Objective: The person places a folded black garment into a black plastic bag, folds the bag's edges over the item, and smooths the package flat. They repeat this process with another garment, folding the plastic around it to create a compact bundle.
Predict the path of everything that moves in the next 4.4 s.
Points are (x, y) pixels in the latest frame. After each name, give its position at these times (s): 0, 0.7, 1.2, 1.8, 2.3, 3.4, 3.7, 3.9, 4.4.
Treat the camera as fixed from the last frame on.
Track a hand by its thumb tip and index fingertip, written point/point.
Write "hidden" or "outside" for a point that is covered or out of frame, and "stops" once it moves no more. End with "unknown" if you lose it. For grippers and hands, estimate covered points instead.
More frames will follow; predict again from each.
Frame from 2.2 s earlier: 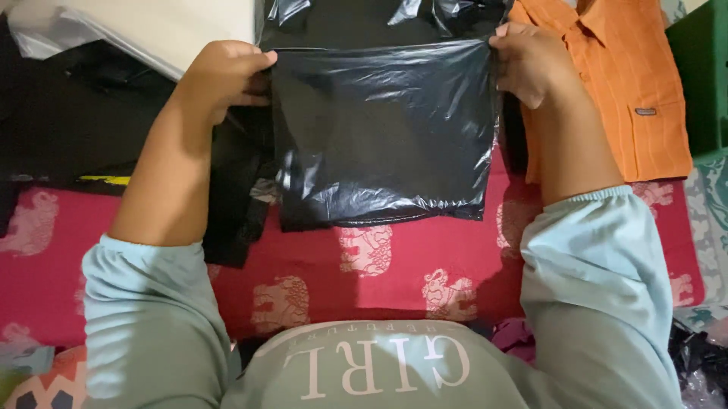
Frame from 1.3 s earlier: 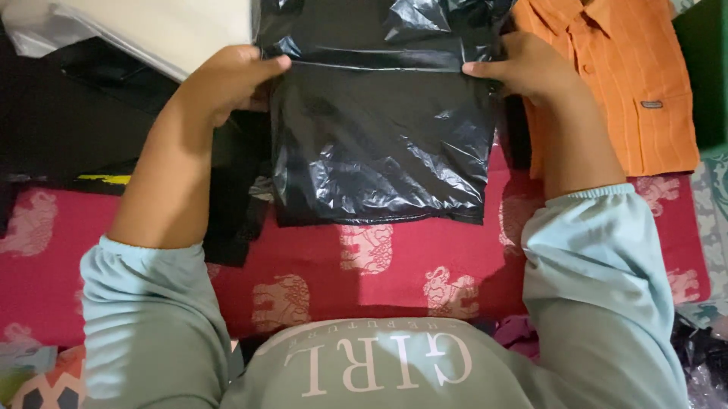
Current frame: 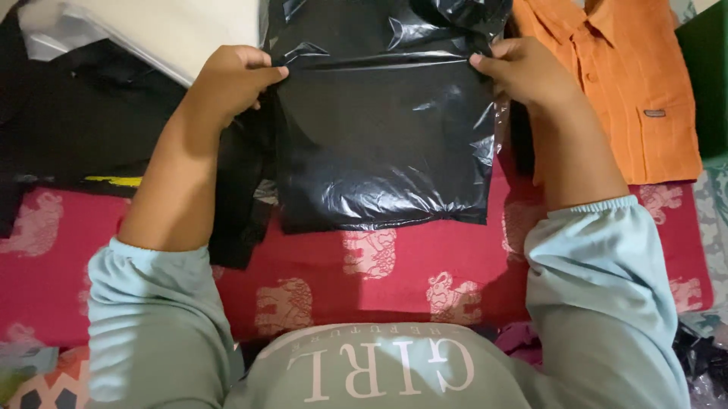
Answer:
black plastic bag with folded garment: (387, 131) (385, 128) (387, 126) (386, 76) (382, 165) (385, 203) (383, 204) (394, 188) (406, 144)
left hand: (279, 73)/(273, 83) (288, 79)/(282, 84) (286, 75)/(285, 67) (231, 9)/(221, 8) (263, 213)/(264, 199) (294, 210)/(279, 181) (296, 193)/(290, 172) (291, 182)/(293, 146) (287, 151)/(280, 109)
right hand: (477, 61)/(495, 80) (483, 48)/(475, 42) (487, 49)/(478, 21) (551, 9)/outside (503, 198)/(500, 174) (465, 202)/(483, 179) (464, 187)/(467, 145) (495, 151)/(498, 119) (509, 105)/(523, 65)

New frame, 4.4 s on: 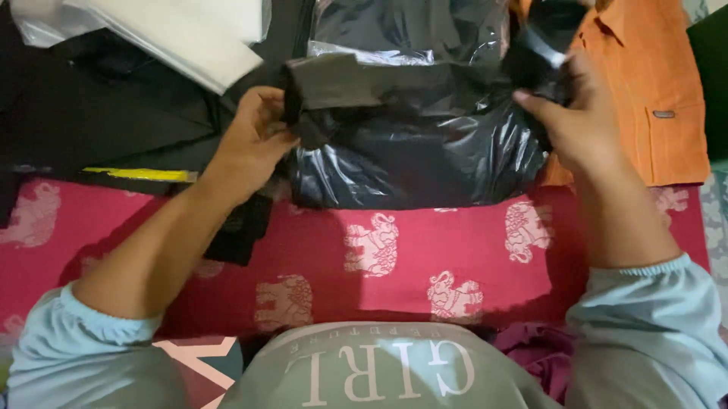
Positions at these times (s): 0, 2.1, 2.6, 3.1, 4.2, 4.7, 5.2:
black plastic bag with folded garment: (415, 139) (389, 126) (395, 127) (431, 129) (425, 128) stops
left hand: (292, 140)/(286, 97) (297, 104)/(300, 40) (427, 179)/(454, 124) stops

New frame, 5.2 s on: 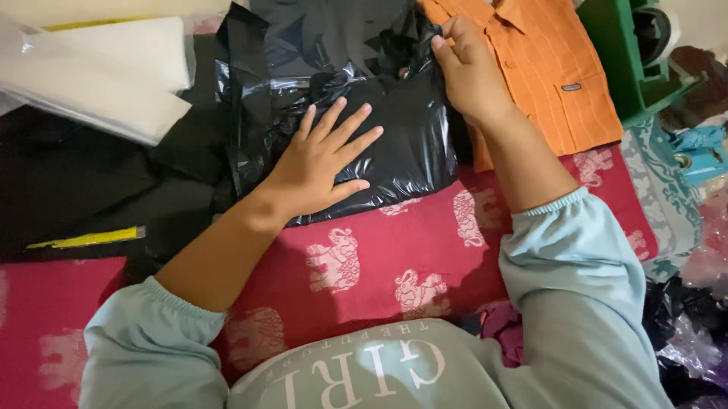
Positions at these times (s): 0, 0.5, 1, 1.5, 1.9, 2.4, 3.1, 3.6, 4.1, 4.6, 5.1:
black plastic bag with folded garment: (347, 136) (343, 138) (344, 134) (341, 136) (341, 142) (338, 143) (341, 149) (338, 150) (336, 155) (339, 164) (337, 167)
left hand: (365, 182)/(377, 129) (366, 183)/(378, 130) (361, 184)/(376, 129) (362, 181)/(372, 126) (313, 124)/(312, 87) (240, 108)/(231, 110) (235, 104)/(219, 97) (205, 99)/(188, 78) (234, 153)/(213, 124) (231, 164)/(230, 142) (220, 174)/(219, 148)
right hand: (435, 39)/(432, 39) (420, 148)/(443, 143) (443, 124)/(444, 133) (448, 88)/(450, 86) (419, 73)/(432, 64) (428, 59)/(433, 61) (411, 77)/(416, 58) (420, 71)/(415, 53) (430, 124)/(437, 80) (441, 132)/(436, 100) (440, 134)/(433, 107)

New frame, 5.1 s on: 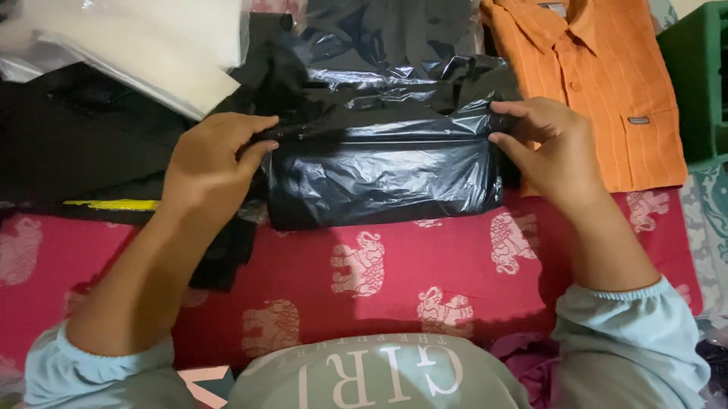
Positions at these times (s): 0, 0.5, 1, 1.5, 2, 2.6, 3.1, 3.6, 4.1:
left hand: (267, 146)/(270, 119) (252, 147)/(263, 141) (259, 198)/(259, 183) (250, 202)/(270, 180) (248, 171)/(252, 158) (266, 135)/(279, 137) (282, 154)/(279, 133) (280, 159)/(283, 157) (262, 168)/(252, 135)
right hand: (496, 138)/(495, 108) (494, 142)/(491, 113) (516, 172)/(515, 160) (532, 163)/(516, 158) (528, 140)/(508, 118) (500, 117)/(490, 102) (487, 108)/(490, 90) (490, 87)/(497, 67) (476, 96)/(482, 71)

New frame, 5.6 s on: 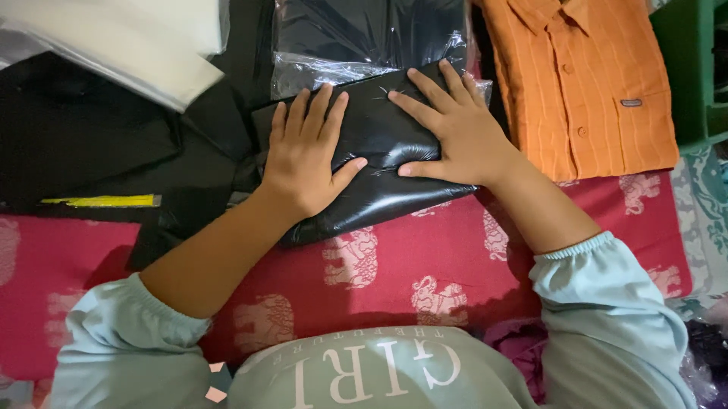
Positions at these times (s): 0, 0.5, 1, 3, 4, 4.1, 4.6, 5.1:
piece of clear tape: hidden hidden hidden hidden hidden outside (592, 104) (392, 101)
left hand: (361, 158)/(341, 95) (361, 157)/(343, 95) (362, 159)/(343, 95) (363, 147)/(375, 115) (363, 150)/(374, 118) (362, 151)/(373, 118) (354, 140)/(363, 106) (354, 141)/(359, 109)
right hand: (397, 176)/(393, 97) (398, 178)/(395, 98) (398, 178)/(394, 99) outside outside outside outside (404, 114)/(426, 78)

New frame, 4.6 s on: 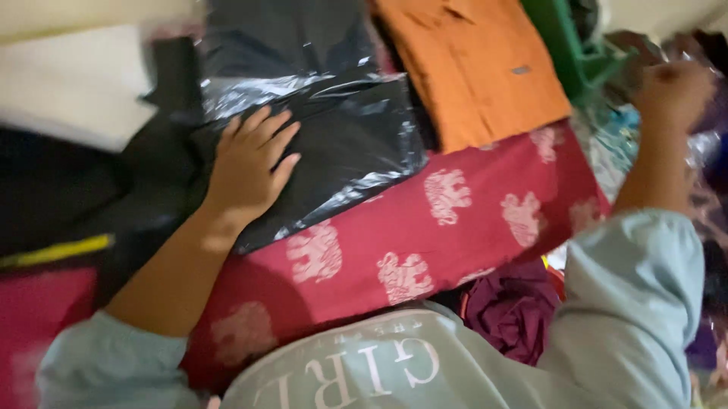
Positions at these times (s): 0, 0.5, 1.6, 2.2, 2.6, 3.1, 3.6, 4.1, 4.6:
black plastic bag with folded garment: (316, 157) (304, 161) (311, 158) (310, 160) (324, 180) (316, 127) (311, 181) stops
piece of clear tape: (500, 87) (322, 114) (300, 114) hidden hidden hidden hidden hidden hidden
left hand: (295, 156)/(297, 123) (295, 157)/(293, 127) (292, 156)/(285, 120) (251, 153)/(224, 104) (240, 189)/(207, 120) (207, 151)/(196, 110) (246, 260)/(254, 221) (324, 217)/(281, 138) (323, 218)/(280, 141)
right hand: (649, 68)/(658, 71) (336, 124)/(347, 88) (303, 124)/(313, 101) (353, 121)/(335, 75) (373, 138)/(371, 103) (404, 105)/(401, 72) (397, 220)/(383, 189) (330, 203)/(312, 135) (327, 205)/(310, 137)

